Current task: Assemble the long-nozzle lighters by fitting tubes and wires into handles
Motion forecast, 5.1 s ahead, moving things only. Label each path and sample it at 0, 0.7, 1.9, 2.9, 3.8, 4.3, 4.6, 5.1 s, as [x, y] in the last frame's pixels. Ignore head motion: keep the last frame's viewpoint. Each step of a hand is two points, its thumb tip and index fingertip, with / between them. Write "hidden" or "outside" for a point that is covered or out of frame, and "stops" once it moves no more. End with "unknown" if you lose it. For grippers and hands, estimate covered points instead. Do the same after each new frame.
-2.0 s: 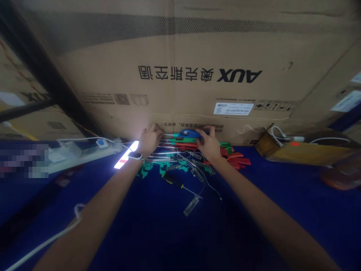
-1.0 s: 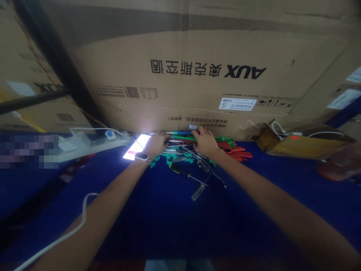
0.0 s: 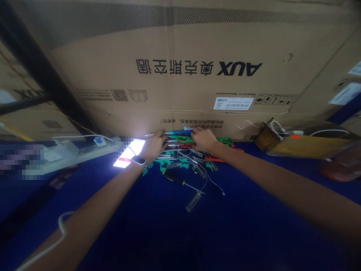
blue long-nozzle lighter: [179, 132] [176, 143] stops
green lighter handle shell: [186, 139] [185, 139] [185, 139] [180, 155] stops
red lighter handle shell: hidden hidden [178, 148] [177, 158] [169, 191] stops
metal nozzle tube with wires and valve: hidden hidden hidden [155, 144] [147, 153] [150, 165] [152, 171] [152, 177]
left hand: [167, 143]/[168, 141] [168, 149]/[170, 144] [165, 148]/[167, 148] [156, 144]/[159, 142] [150, 156]/[151, 155] [150, 160]/[143, 170] [153, 163]/[145, 173] [153, 164]/[146, 174]
right hand: [193, 145]/[193, 137] [193, 143]/[192, 141] [191, 142]/[192, 137] [179, 162]/[173, 155] [175, 159]/[178, 161] [168, 181]/[177, 180] [171, 182]/[170, 178] [170, 187]/[172, 186]

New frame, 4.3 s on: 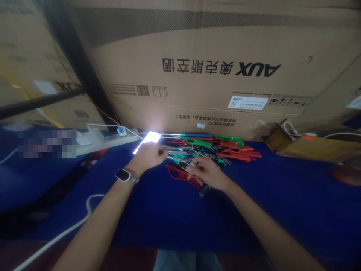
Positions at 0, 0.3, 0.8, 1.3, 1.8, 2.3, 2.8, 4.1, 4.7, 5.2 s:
metal nozzle tube with wires and valve: [169, 153] [170, 158] [169, 164] [172, 164] [171, 167] [179, 169] [177, 169] [178, 171] [172, 166] [171, 166]
left hand: [168, 149]/[161, 158] [171, 152]/[163, 160] [170, 153]/[163, 162] [174, 162]/[174, 165] [172, 171]/[174, 169] [187, 181]/[182, 173] [186, 178]/[182, 173] [188, 179]/[186, 175] [182, 171]/[180, 173] [180, 172]/[178, 173]
right hand: [186, 167]/[192, 168] [188, 169]/[187, 165] [186, 173]/[188, 173] [186, 173]/[188, 172] [190, 169]/[190, 171] [188, 170]/[187, 170] [189, 170]/[186, 165] [193, 170]/[193, 167] stops

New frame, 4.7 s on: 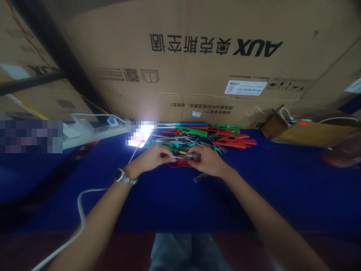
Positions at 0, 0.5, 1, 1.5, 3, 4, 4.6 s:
left hand: [176, 160]/[175, 163] [174, 161]/[173, 163] [178, 159]/[174, 154] [179, 167]/[178, 166] [176, 166]/[177, 166] [174, 166]/[174, 165] [174, 166]/[174, 167]
right hand: [190, 162]/[188, 158] [188, 162]/[186, 158] [183, 165]/[186, 165] [181, 167]/[184, 168] [182, 166]/[182, 166] stops

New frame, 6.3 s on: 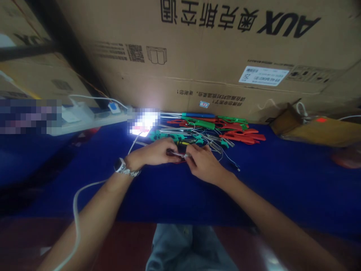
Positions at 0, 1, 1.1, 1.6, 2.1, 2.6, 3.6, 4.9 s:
red lighter handle shell: [183, 159] [183, 158] [183, 158] [184, 156] [184, 156] [185, 156] stops
metal nozzle tube with wires and valve: [171, 152] [171, 152] [171, 152] [153, 146] [152, 146] [153, 146] [154, 146] [161, 148]
left hand: [180, 160]/[176, 158] [184, 158]/[175, 160] [184, 159]/[176, 161] [183, 154]/[178, 157] [182, 153]/[178, 156] [183, 152]/[179, 152] [184, 150]/[183, 148] [182, 169]/[187, 160]
right hand: [187, 157]/[186, 157] [188, 156]/[187, 149] [188, 156]/[187, 148] [189, 154]/[187, 148] [189, 155]/[188, 154] [189, 157]/[189, 157] [192, 170]/[187, 157] [195, 168]/[188, 162]

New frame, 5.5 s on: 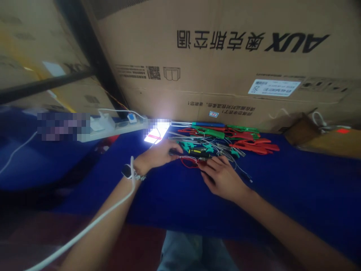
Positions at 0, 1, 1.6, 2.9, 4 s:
red lighter handle shell: [194, 162] [201, 165] [202, 166] [199, 161] [207, 152]
metal nozzle tube with wires and valve: [178, 156] [167, 151] [165, 153] [165, 152] [186, 135]
left hand: [179, 156]/[182, 155] [196, 168]/[197, 159] [195, 168]/[195, 155] [194, 163]/[197, 155] [190, 148]/[185, 135]
right hand: [203, 172]/[197, 167] [206, 161]/[205, 159] [205, 162]/[205, 161] [207, 163]/[200, 160] [207, 150]/[209, 154]

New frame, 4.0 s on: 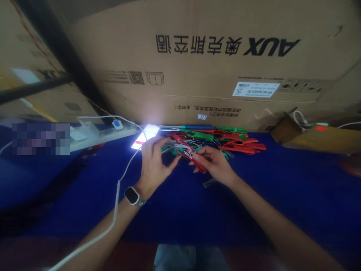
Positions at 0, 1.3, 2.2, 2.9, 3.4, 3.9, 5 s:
red lighter handle shell: [193, 158] [191, 161] [189, 161] [189, 162] [186, 164] [189, 166] [188, 159]
metal nozzle tube with wires and valve: [171, 142] [165, 130] [162, 128] [164, 131] [164, 129] [168, 128] [168, 128]
left hand: [177, 154]/[170, 142] [176, 132]/[175, 133] [173, 133]/[172, 133] [175, 136]/[174, 135] [176, 134]/[174, 130] [181, 136]/[180, 133] [182, 137]/[182, 135]
right hand: [192, 156]/[196, 159] [190, 157]/[193, 159] [188, 159]/[190, 162] [189, 159]/[190, 162] [186, 161]/[186, 160] [184, 149]/[177, 153] [190, 155]/[186, 159]

